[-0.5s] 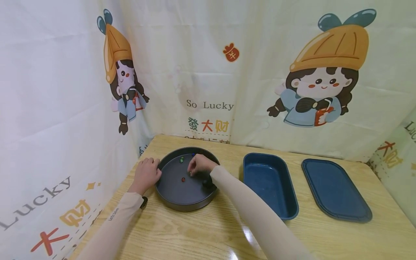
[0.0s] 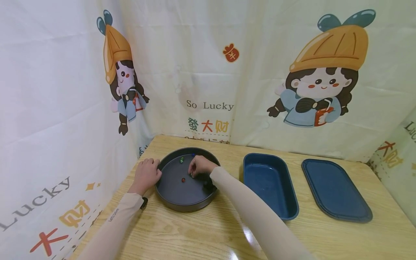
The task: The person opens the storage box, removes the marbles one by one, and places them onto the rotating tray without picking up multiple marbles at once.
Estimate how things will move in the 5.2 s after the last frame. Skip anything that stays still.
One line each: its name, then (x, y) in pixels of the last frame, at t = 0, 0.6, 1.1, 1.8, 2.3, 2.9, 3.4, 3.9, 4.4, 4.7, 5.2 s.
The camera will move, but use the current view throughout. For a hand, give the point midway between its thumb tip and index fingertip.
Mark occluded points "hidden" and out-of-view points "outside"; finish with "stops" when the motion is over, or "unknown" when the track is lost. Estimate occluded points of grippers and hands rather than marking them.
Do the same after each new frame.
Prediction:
dark amber glass marble: hidden hidden hidden hidden hidden (250, 200) (250, 200) (253, 192) (243, 176) (228, 168) (200, 160)
right hand: (190, 177) (204, 156) (235, 161) (252, 190) (251, 198) (250, 204) (250, 203) (253, 195) (242, 179) (226, 171) (199, 161)

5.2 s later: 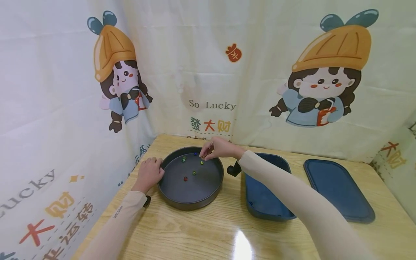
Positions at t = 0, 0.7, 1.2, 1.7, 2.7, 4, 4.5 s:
dark amber glass marble: (202, 159) (179, 162) (179, 169) (180, 173) (178, 162) stops
right hand: (202, 160) (179, 164) (178, 171) (179, 177) (203, 161) (251, 187) (253, 200)

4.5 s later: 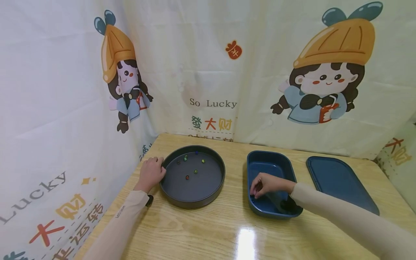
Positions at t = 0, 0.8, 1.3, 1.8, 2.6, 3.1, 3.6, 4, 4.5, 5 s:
blue glass marble: hidden (254, 201) (254, 200) (257, 188) (238, 162) (208, 151) (189, 158) (181, 167) (177, 175) (175, 176)
right hand: (254, 198) (254, 205) (254, 203) (257, 192) (237, 164) (208, 153) (189, 160) (180, 168) (176, 177) (177, 173)

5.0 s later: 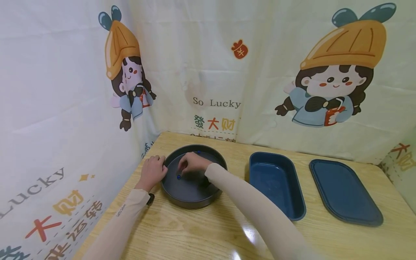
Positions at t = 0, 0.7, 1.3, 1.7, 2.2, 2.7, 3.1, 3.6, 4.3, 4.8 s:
clear glass marble: (254, 194) (254, 194) (254, 194) (254, 194) (254, 194) (255, 195) (255, 196) (255, 196) (259, 186) (253, 165)
right hand: (179, 173) (214, 162) (253, 180) (257, 191) (257, 196) (256, 198) (255, 200) (256, 200) (259, 189) (252, 167)

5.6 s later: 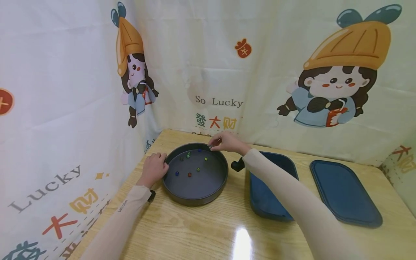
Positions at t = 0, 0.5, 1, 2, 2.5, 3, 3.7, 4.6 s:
clear glass marble: (209, 148) (191, 153) (188, 159) (190, 162) stops
right hand: (209, 149) (190, 154) (186, 160) (189, 163) (190, 155) (210, 165) (259, 185) (283, 218)

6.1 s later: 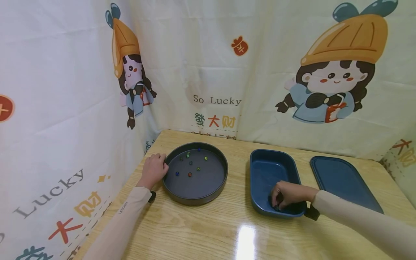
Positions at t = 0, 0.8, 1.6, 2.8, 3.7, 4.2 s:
clear glass marble: (276, 208) (280, 185) (260, 157) (206, 147) (198, 156) (198, 160)
right hand: (278, 211) (282, 190) (260, 159) (204, 149) (198, 158) (197, 161)

